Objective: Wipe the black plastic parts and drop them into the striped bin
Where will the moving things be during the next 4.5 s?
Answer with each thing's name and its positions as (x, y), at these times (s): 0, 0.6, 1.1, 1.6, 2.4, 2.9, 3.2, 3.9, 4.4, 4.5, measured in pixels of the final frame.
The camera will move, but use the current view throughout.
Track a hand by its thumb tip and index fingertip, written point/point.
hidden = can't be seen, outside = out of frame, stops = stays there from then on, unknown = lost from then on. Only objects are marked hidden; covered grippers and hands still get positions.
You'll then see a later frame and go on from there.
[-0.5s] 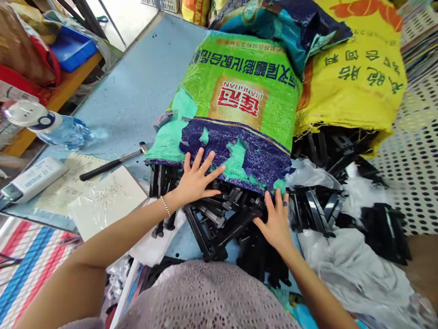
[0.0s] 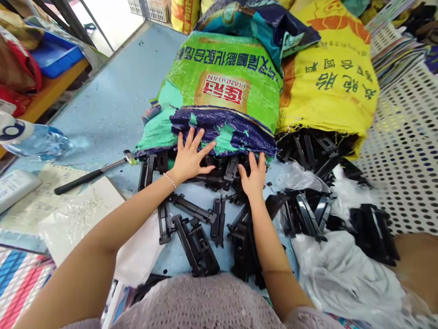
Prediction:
green and navy woven sack: (223, 93) (214, 104) stops
black plastic part: hidden (285, 276) (285, 276) (277, 269) (134, 269) (179, 264) (182, 277) (193, 318) stops
black plastic part: hidden hidden hidden (214, 200) (214, 200) (208, 202) (206, 217) (156, 271) (177, 271) (171, 299)
black plastic part: hidden hidden hidden (178, 188) (178, 188) (178, 188) (178, 188) (178, 188) (183, 190) (189, 195)
left hand: (212, 167)/(215, 144) (218, 266)/(233, 221) (211, 202)/(224, 189) (201, 258)/(211, 241) (152, 251)/(150, 225) (183, 249)/(183, 255) (193, 253)/(190, 243) (162, 241)/(169, 229) (188, 241)/(184, 229) (184, 242)/(182, 223)
right hand: (241, 165)/(249, 153) (252, 187)/(258, 163) (237, 198)/(250, 181) (282, 261)/(285, 257) (161, 238)/(172, 237) (206, 211)/(208, 200) (209, 220)/(208, 207) (169, 295)/(184, 277) (197, 197)/(195, 189) (199, 209)/(197, 204)

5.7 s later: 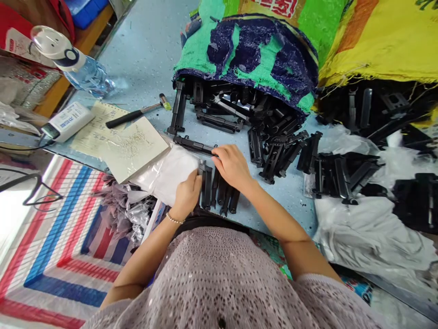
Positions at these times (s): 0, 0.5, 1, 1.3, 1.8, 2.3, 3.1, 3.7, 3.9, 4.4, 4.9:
black plastic part: (232, 198) (232, 198) (232, 198) (232, 198) (232, 198) (232, 198) (261, 198) (261, 213) stops
black plastic part: (220, 189) (220, 189) (220, 189) (220, 189) (220, 189) (220, 189) (245, 189) (254, 200) stops
black plastic part: (206, 186) (218, 191) (232, 196) stops
black plastic part: (196, 146) (195, 161) (200, 167) (199, 175) (222, 188) stops
black plastic part: (256, 146) (256, 146) (256, 146) (257, 141) (237, 161) (206, 179) (202, 186) (201, 190) (202, 200) (223, 166) (196, 172)
left hand: (204, 176)/(203, 172) (198, 159)/(197, 149) (204, 164)/(204, 152) (201, 173)/(194, 173) (218, 174)/(212, 156) (206, 164)/(207, 156) unknown
right hand: (212, 160)/(211, 158) (212, 187)/(210, 177) (208, 190)/(214, 189) (244, 155)/(245, 153) (242, 168)/(242, 158) (215, 166)/(219, 169) (252, 189)/(245, 177) (247, 179)/(240, 169) (244, 186)/(235, 173) (236, 173)/(230, 168) (214, 175)/(206, 175)

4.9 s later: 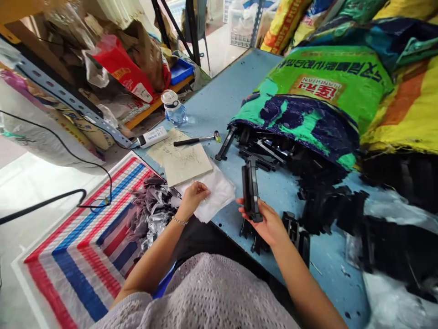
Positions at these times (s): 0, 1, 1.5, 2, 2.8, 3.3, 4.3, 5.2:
black plastic part: (247, 228) (247, 228) (247, 228) (247, 228) (247, 228) (252, 214) (239, 190) (180, 215)
black plastic part: (251, 190) (234, 187) (226, 188) (231, 204) (164, 212) hidden hidden hidden
small clear plastic bag: (212, 196) (211, 194) (210, 198) (219, 194) (161, 210) hidden hidden hidden
small clear plastic bag: hidden hidden hidden hidden (211, 196) (211, 196) (213, 194) (181, 210)
left hand: (212, 192)/(206, 192) (201, 194)/(205, 184) (200, 194)/(209, 193) (209, 207)/(221, 188) (162, 222)/(173, 213) unknown
right hand: (254, 200)/(245, 199) (236, 198)/(228, 199) (231, 198)/(225, 199) (234, 216)/(229, 223) (220, 227)/(212, 222) (259, 217)/(256, 216) (240, 195)/(237, 199) (236, 227)/(230, 220)

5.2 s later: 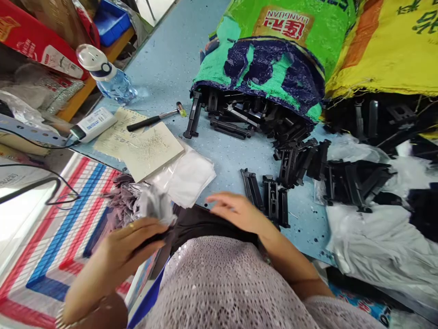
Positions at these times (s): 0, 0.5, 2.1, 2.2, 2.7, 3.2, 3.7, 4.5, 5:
black plastic part: (270, 198) (270, 198) (270, 198) (270, 198) (272, 204) (245, 192) (209, 168) (199, 188) (178, 197)
black plastic part: (252, 189) (244, 192) (198, 178) (202, 182) (152, 218) hidden hidden hidden hidden
small clear plastic bag: (190, 178) (190, 178) (197, 175) (202, 177) (151, 220) hidden hidden hidden hidden
small clear plastic bag: hidden hidden hidden hidden (192, 179) (192, 179) (190, 178) (194, 179) (187, 192)
left hand: (161, 235)/(171, 224) (178, 212)/(180, 212) (196, 210)/(213, 196) (207, 213)/(220, 200) (158, 216)/(158, 214) (187, 200)/(190, 200) (191, 175)/(182, 174) (185, 189)/(193, 170) (187, 223)/(201, 214)
right hand: (218, 208)/(212, 202) (252, 201)/(253, 189) (204, 194)/(208, 183) (208, 196)/(212, 185) (265, 193)/(263, 192) (260, 191)/(256, 187) (215, 185)/(209, 180) (208, 197)/(207, 187) (203, 231)/(190, 216)

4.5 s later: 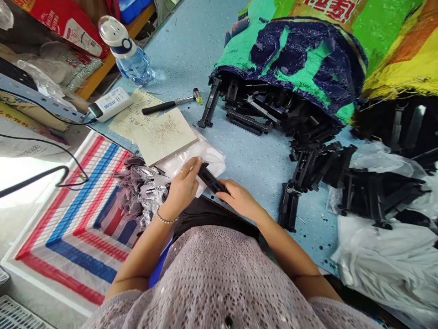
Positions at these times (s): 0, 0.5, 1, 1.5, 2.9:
black plastic part: (288, 207) (288, 207) (288, 207) (288, 207) (208, 175)
black plastic part: (211, 179) (198, 184) (151, 199) hidden hidden
small clear plastic bag: (204, 170) (197, 181) (153, 199) hidden hidden
left hand: (194, 179)/(205, 160) (195, 212)/(210, 205) (159, 188)/(157, 190) (194, 197)/(192, 200) (192, 184)/(207, 164)
right hand: (217, 190)/(216, 179) (210, 222)/(198, 206) (215, 203)/(208, 197) (297, 210)/(299, 212) (211, 178)/(208, 177)

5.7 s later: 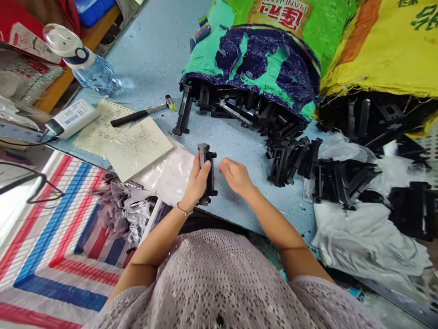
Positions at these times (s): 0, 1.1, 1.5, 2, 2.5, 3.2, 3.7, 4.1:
black plastic part: (206, 174) (244, 196) stops
black plastic part: (279, 164) (216, 171) (205, 167) (219, 187) (234, 189) stops
black plastic part: (294, 162) (294, 162) (294, 162) (300, 165) (220, 181) (218, 171) (227, 186) hidden
left hand: (207, 160)/(206, 151) (218, 174)/(215, 152) (205, 162)/(198, 140) (216, 180)/(210, 170) (218, 168)/(220, 161) (212, 166)/(210, 161) (224, 177)/(223, 164) unknown
right hand: (214, 167)/(217, 175) (226, 164)/(228, 159) (206, 193)/(213, 193) (297, 172)/(308, 162) (227, 172)/(226, 167) (228, 183)/(227, 185) (302, 171)/(307, 161) (237, 181)/(234, 172)

